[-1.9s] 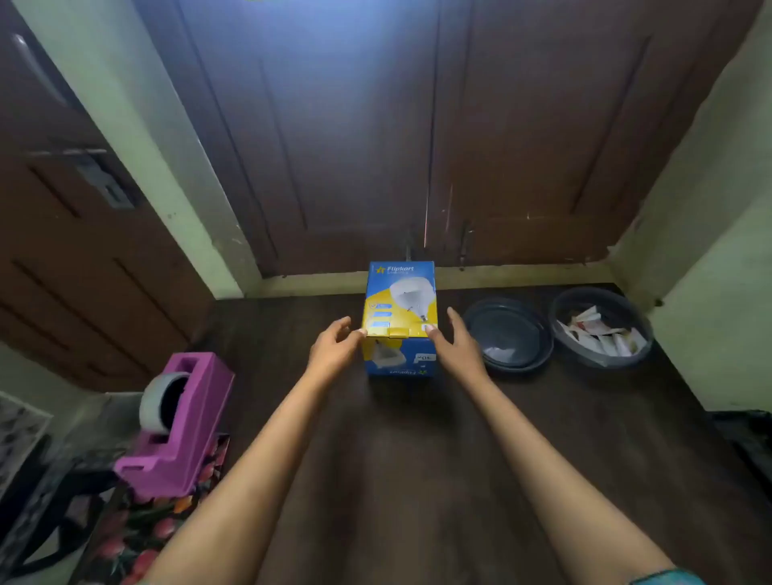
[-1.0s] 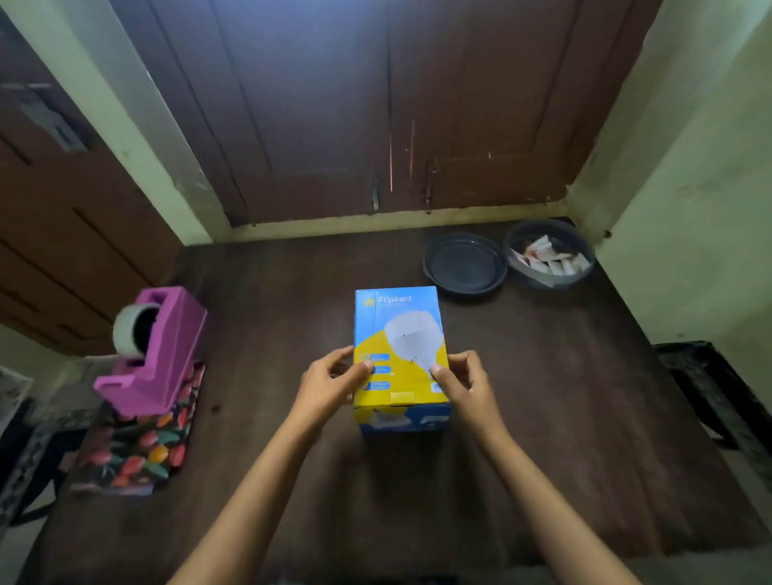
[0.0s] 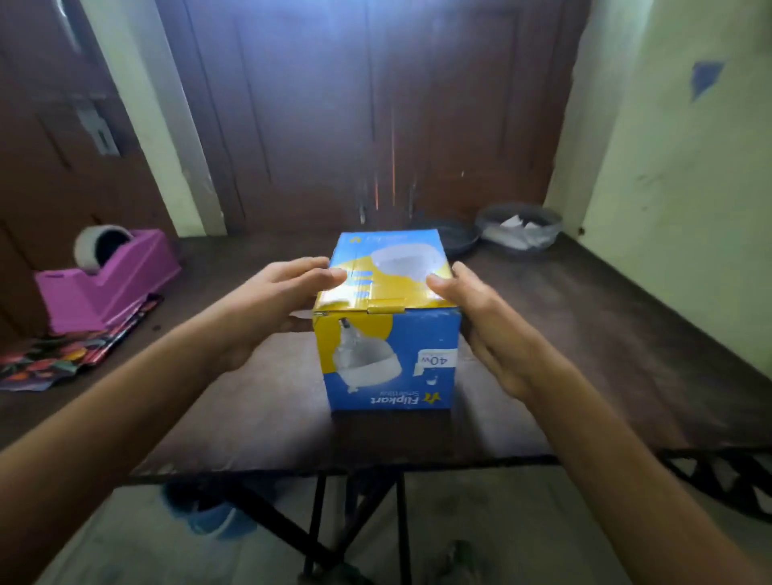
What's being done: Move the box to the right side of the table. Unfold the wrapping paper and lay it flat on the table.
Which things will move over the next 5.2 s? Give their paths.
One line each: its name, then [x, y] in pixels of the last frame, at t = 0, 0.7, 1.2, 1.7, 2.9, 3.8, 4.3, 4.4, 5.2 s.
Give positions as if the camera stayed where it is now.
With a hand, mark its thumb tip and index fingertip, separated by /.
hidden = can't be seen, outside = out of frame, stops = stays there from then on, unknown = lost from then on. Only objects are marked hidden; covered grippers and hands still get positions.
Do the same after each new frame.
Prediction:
blue and yellow light bulb box: [387, 318] [552, 348] [751, 339] hidden hidden hidden [692, 339] stops
tulip-print wrapping paper: [66, 352] [66, 352] [66, 352] [66, 352] [95, 356] [62, 472] [174, 325] [249, 301] [402, 315]
pink tape dispenser: [106, 280] [106, 280] [106, 280] [106, 280] [112, 287] [179, 328] [178, 343] stops
left hand: [356, 283]/[343, 260] [485, 293]/[499, 303] [646, 274]/[638, 287] [129, 300]/[138, 281] [53, 349]/[42, 344] outside [53, 308]/[43, 313] [157, 297]/[151, 292] [365, 334]/[375, 328]
right hand: [419, 281]/[424, 264] [591, 296]/[561, 303] outside [200, 296]/[237, 246] [91, 301]/[114, 284] [155, 351]/[182, 332] [273, 310]/[262, 316] [331, 287]/[309, 315] [420, 293]/[413, 298]

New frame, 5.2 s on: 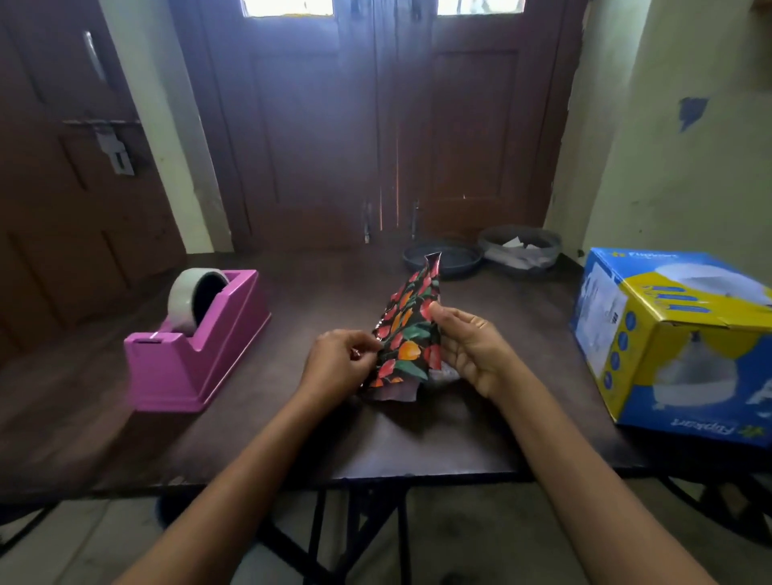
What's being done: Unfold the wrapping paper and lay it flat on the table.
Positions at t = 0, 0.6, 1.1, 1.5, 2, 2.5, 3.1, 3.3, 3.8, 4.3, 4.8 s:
tulip-print wrapping paper: [408, 332] [393, 345] [383, 359] [373, 348] [371, 334] [379, 335] [379, 367] [383, 361] [364, 348] [365, 341] [367, 348]
left hand: [371, 350]/[381, 344] [412, 313]/[403, 308] [391, 295]/[401, 311] [369, 304]/[375, 309] [307, 308]/[322, 290] [340, 345]/[316, 291] [342, 385]/[343, 366] [343, 426]/[366, 389] [374, 413]/[382, 388] [364, 360]/[368, 362] [392, 379]/[386, 375]
right hand: [426, 311]/[419, 315] [416, 318]/[402, 316] [371, 328]/[400, 311] [384, 318]/[383, 298] [421, 314]/[422, 295] [430, 332]/[437, 285] [406, 317]/[429, 285] [370, 411]/[389, 341] [397, 393]/[414, 349] [411, 385]/[415, 352] [425, 384]/[425, 382]

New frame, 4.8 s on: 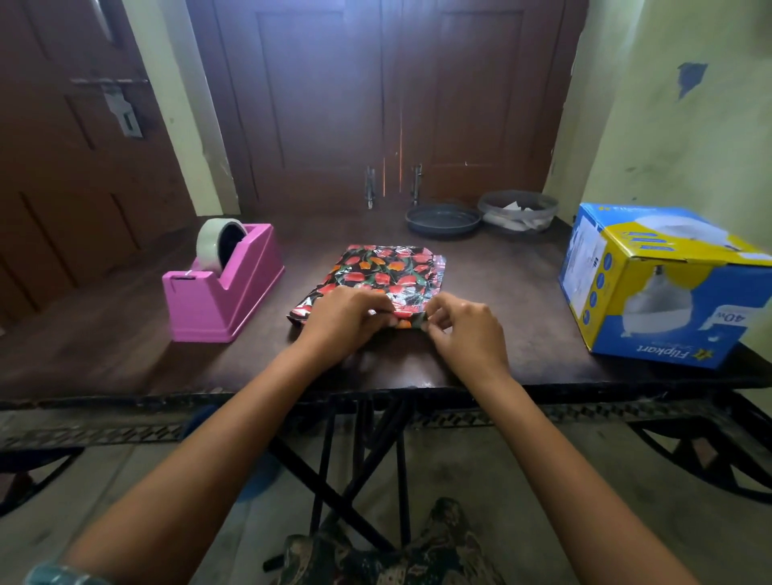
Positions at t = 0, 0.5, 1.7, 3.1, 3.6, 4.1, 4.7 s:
tulip-print wrapping paper: [378, 282] [390, 288] [397, 300] [373, 308] [359, 268] [367, 286] [385, 316]
left hand: [398, 315]/[393, 312] [369, 277]/[370, 288] [399, 290]/[380, 255] [380, 244]/[369, 243] [282, 172]/[280, 174] [258, 194]/[257, 191] [334, 245]/[320, 237]
right hand: [427, 320]/[427, 318] [430, 330]/[428, 334] [400, 335]/[403, 314] [393, 322]/[399, 284] [394, 325]/[402, 294] [414, 318]/[432, 314] [409, 310]/[425, 282]

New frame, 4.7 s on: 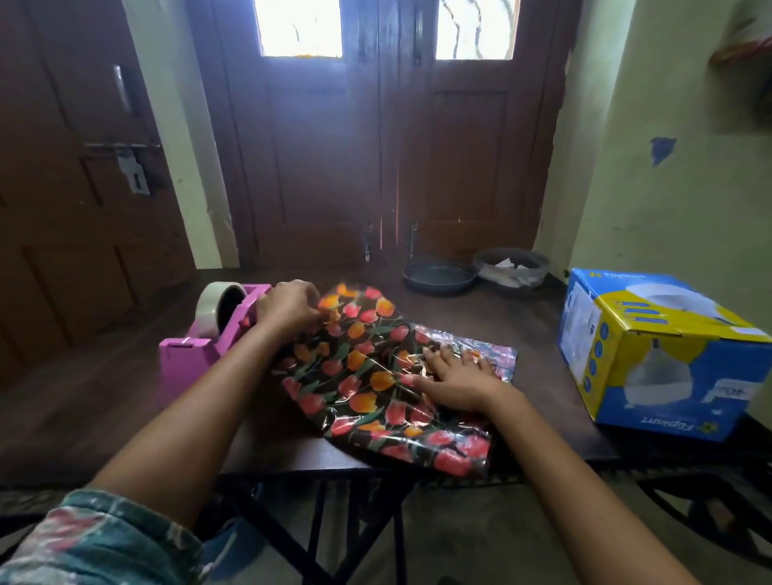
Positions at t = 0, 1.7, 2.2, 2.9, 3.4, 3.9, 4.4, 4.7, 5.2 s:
tulip-print wrapping paper: [384, 380] [381, 392] [391, 381] [402, 371] [413, 414] [402, 403] [396, 379] [397, 374] [410, 365]
left hand: [333, 307]/[319, 298] [244, 285]/[275, 315] unknown
right hand: [408, 375]/[424, 344] [543, 288]/[528, 283] unknown

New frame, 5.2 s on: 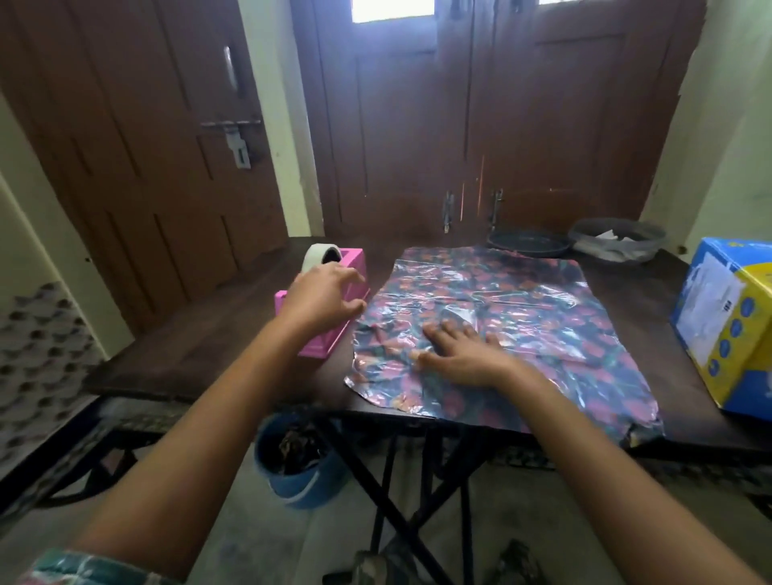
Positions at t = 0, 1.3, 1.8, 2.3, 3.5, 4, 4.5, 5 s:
blue and yellow light bulb box: [730, 323] [730, 323] [730, 323] [730, 323] [730, 323] [730, 323] [730, 323] outside
tulip-print wrapping paper: [501, 332] [495, 339] [503, 337] [500, 336] [501, 333] [478, 339] stops
left hand: [368, 299]/[366, 277] [359, 357]/[350, 350] [359, 340]/[359, 343] [352, 341]/[342, 328] [392, 329]/[396, 315] [430, 356]/[407, 346] [477, 325]/[460, 302] [767, 300]/[726, 294]
right hand: [414, 351]/[421, 321] [391, 333]/[399, 314] [394, 321]/[402, 314] [384, 322]/[378, 311] [403, 314]/[404, 295] [509, 336]/[527, 312] [551, 301]/[562, 272] outside

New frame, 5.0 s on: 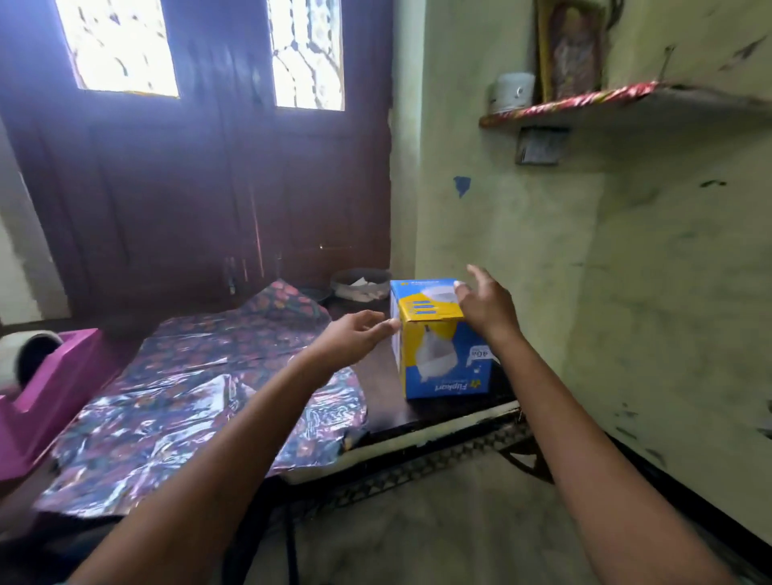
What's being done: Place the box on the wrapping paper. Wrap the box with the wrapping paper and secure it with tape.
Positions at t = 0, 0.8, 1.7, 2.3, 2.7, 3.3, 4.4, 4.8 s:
blue and yellow light bulb box: [440, 337] [412, 332] [231, 321] [235, 348] stops
tulip-print wrapping paper: [217, 392] [217, 392] [217, 392] [217, 392] [217, 392] [240, 397] [227, 416] [233, 418]
left hand: [398, 320]/[390, 319] [403, 311]/[360, 314] [167, 283]/[168, 300] [149, 282]/[154, 280] [168, 311]/[174, 303] [165, 314]/[155, 316] [97, 324]/[111, 321] [190, 325]/[200, 262]
right hand: [457, 283]/[467, 269] [455, 285]/[457, 298] [270, 306]/[285, 285] [305, 293]/[306, 290] [279, 293]/[283, 280] [297, 274]/[301, 280] [317, 312]/[313, 314] [239, 324]/[252, 263]

